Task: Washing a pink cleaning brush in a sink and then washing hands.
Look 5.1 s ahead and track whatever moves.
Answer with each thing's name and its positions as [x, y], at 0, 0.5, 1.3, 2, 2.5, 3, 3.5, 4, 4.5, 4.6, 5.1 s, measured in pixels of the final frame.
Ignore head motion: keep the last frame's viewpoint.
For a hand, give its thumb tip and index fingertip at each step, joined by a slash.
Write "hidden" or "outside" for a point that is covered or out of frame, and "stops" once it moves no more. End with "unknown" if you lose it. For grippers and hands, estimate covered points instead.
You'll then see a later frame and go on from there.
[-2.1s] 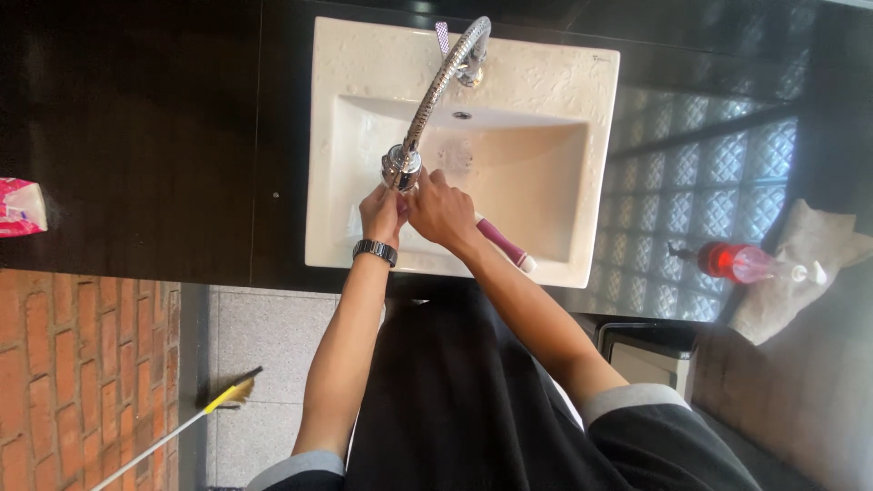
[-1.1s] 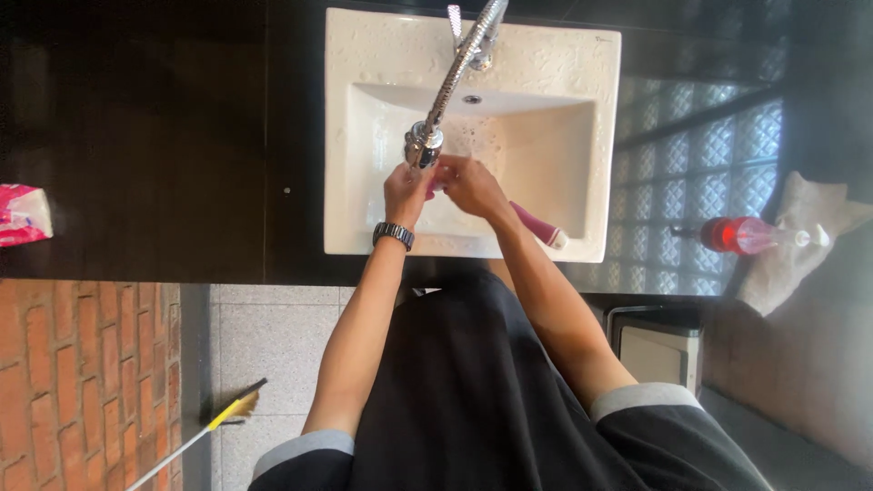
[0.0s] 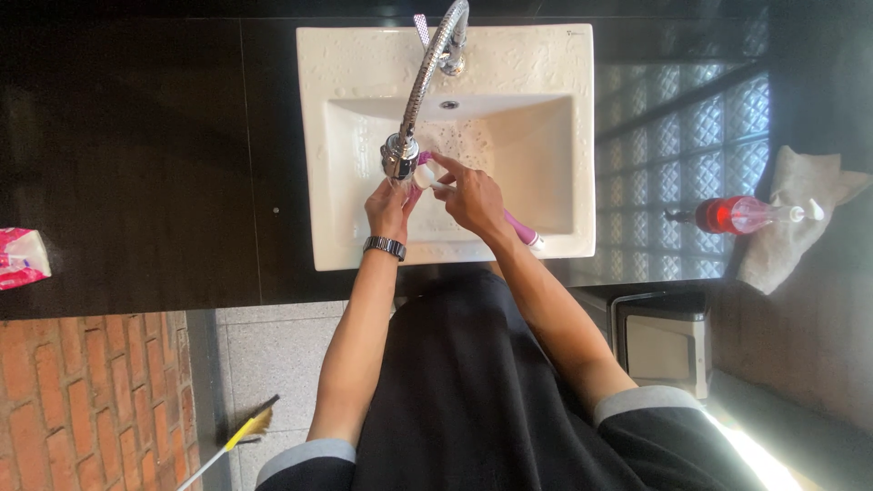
pink and white cleaning brush: [477, 205] [473, 202] [462, 202] [489, 201] [483, 225] [476, 227] [487, 225] [474, 229] [478, 227] [477, 225] [543, 218]
chrome faucet lever: [421, 29] [421, 29] [435, 35] [407, 54] stops
left hand: [402, 180]/[403, 170] [410, 177]/[408, 176] [400, 172]/[406, 174] [419, 178]/[424, 171] [404, 175]/[434, 178] [408, 168]/[413, 178] [429, 187]/[429, 180] [402, 167]/[425, 194] [412, 181]/[408, 185] [415, 189]/[414, 180] [516, 215]/[516, 200]
right hand: [438, 191]/[432, 153] [434, 189]/[420, 160] [424, 90]/[430, 28] [481, 203]/[484, 198] [478, 228]/[482, 226] [467, 234]/[469, 231] [473, 229]/[478, 228] [465, 236]/[465, 234] [471, 237]/[481, 227] [476, 233]/[488, 226] [563, 229]/[568, 224]

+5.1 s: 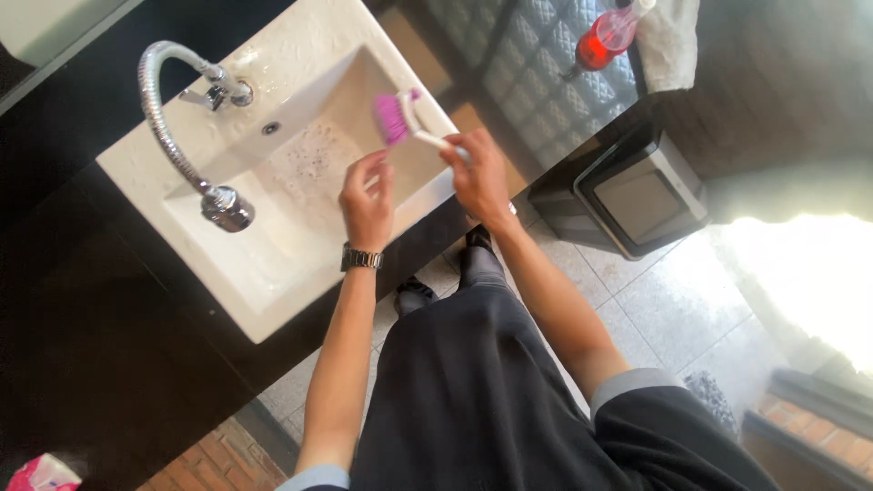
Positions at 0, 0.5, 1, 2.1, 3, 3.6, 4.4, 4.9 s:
pink and white cleaning brush: [453, 150] [506, 129] [490, 117] [511, 116] stops
left hand: [387, 165]/[383, 152] [516, 116]/[514, 106] [378, 171]/[379, 176] [263, 220]/[274, 207] [286, 205]/[294, 199] [351, 188]/[327, 165] stops
right hand: [444, 151]/[448, 143] [511, 116]/[513, 114] [462, 92]/[459, 79] [264, 178]/[265, 174] [305, 181]/[287, 185] [337, 183]/[314, 162] [339, 172]/[337, 165] [343, 174]/[345, 168]

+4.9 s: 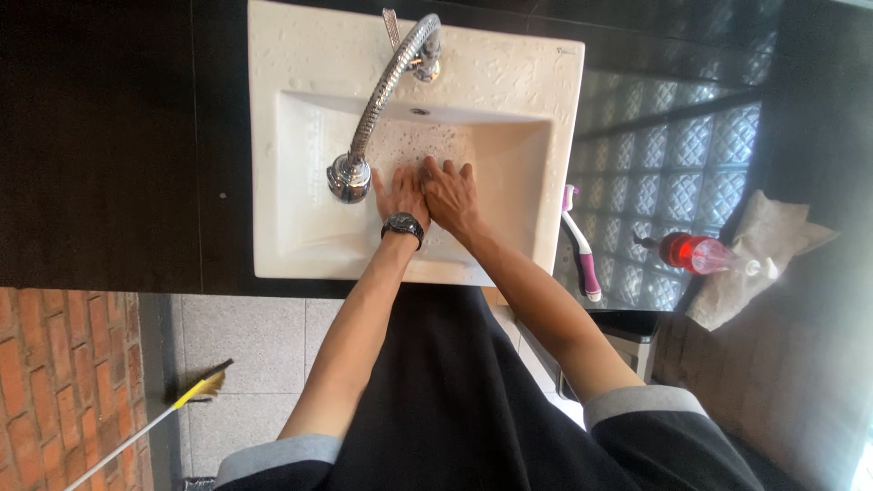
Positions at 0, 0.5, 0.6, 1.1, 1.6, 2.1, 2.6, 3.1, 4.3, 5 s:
left hand: [422, 197]/[418, 171] [417, 201]/[410, 166] [408, 188]/[405, 164] [339, 180]/[360, 167] [370, 194]/[374, 176] [456, 134]/[456, 104] [499, 78]/[486, 26] [424, 117]/[417, 106] [337, 180]/[352, 164] [336, 176]/[352, 166]
right hand: [430, 190]/[434, 185] [423, 185]/[423, 178] [411, 171]/[406, 166] [396, 176]/[381, 169] [410, 182]/[388, 175] [500, 94]/[476, 90] [534, 101]/[529, 76] [437, 88]/[452, 30] [396, 187]/[379, 172] [393, 195]/[382, 176]

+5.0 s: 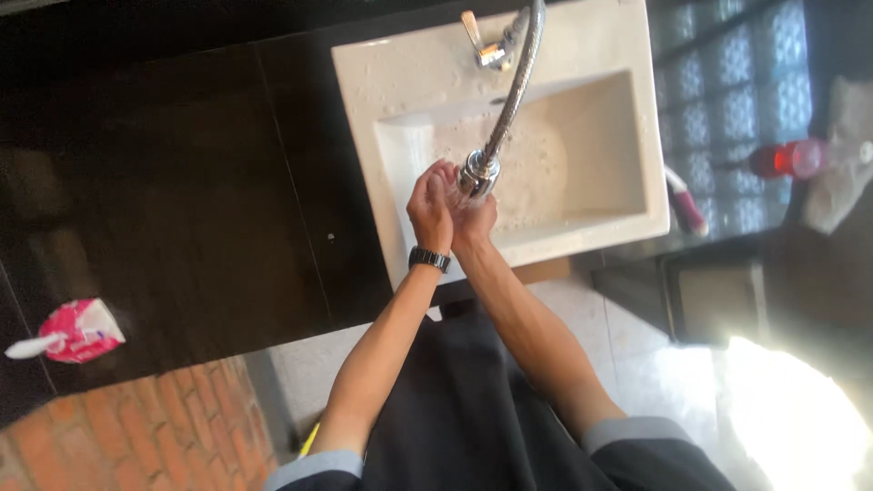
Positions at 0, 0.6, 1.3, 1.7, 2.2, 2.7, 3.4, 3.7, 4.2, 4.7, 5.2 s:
left hand: [436, 174]/[443, 163] [351, 84]/[342, 42] [408, 109]/[407, 104] [398, 73]/[390, 15] [416, 126]/[428, 109] [438, 100]/[431, 49] [430, 117]/[434, 114] [417, 60]/[415, 34] [448, 100]/[452, 54] [425, 118]/[431, 100] [451, 71]/[426, 13]
right hand: [478, 184]/[464, 170] [418, 103]/[397, 92] [452, 139]/[434, 119] [426, 144]/[415, 133] [457, 156]/[438, 147] [481, 122]/[452, 116] [472, 129]/[448, 122] [480, 99]/[491, 76] [462, 99]/[466, 58] [488, 84]/[487, 63] [454, 59]/[482, 3]

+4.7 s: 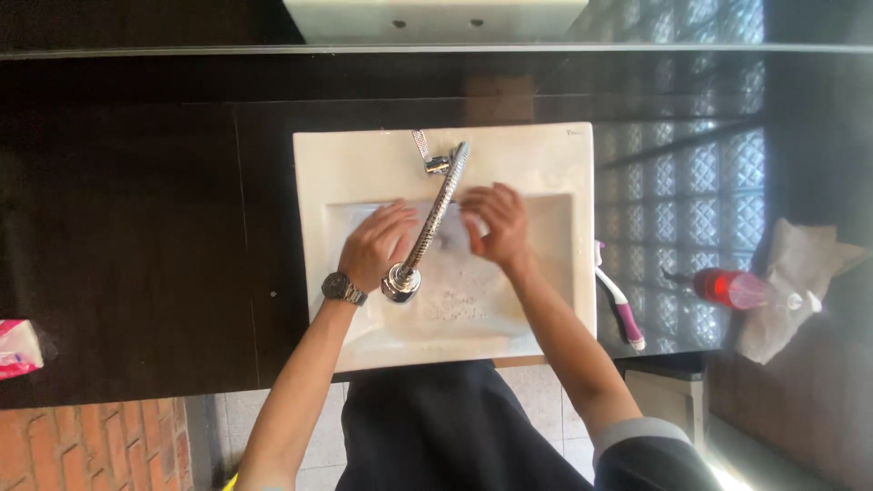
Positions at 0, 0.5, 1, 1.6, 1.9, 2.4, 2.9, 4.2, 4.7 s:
left hand: [404, 234]/[411, 218] [432, 199]/[414, 147] [412, 190]/[417, 173] [389, 245]/[405, 242] [389, 269]/[401, 264] [410, 250]/[432, 267] [435, 284]/[427, 271] [436, 310]/[406, 293] [375, 274]/[399, 294]
right hand: [469, 208]/[469, 191] [435, 193]/[466, 151] [440, 212]/[432, 177] [438, 246]/[418, 261] [421, 268]/[410, 262] [466, 270]/[433, 282] [469, 264]/[439, 276] [458, 261]/[436, 287] [414, 276]/[410, 280]

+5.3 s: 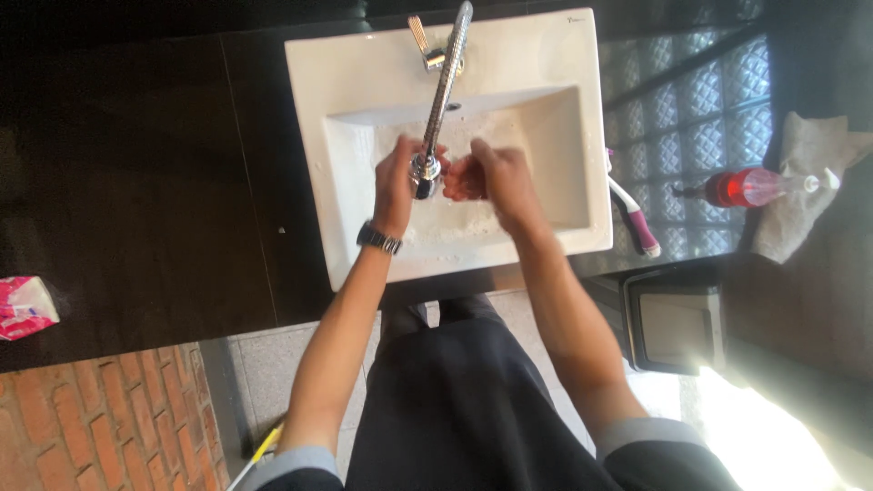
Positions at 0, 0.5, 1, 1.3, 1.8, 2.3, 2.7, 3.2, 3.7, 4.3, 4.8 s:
left hand: [400, 138]/[439, 150] [434, 93]/[440, 117] [443, 115]/[416, 55] [414, 101]/[395, 30] [439, 28]/outside [426, 47]/[435, 2] [423, 136]/[418, 97] [382, 183]/[404, 179] [385, 193]/[396, 188] [392, 118]/[416, 129] [388, 111]/[414, 96]
right hand: [480, 136]/[455, 167] [458, 107]/[444, 112] [449, 112]/[453, 77] [412, 94]/[406, 81] [428, 50]/[433, 37] [439, 112]/[450, 35] [453, 161]/[436, 135] [433, 188]/[415, 180] [437, 193]/[420, 191] [455, 120]/[414, 124] [384, 113]/[344, 86]

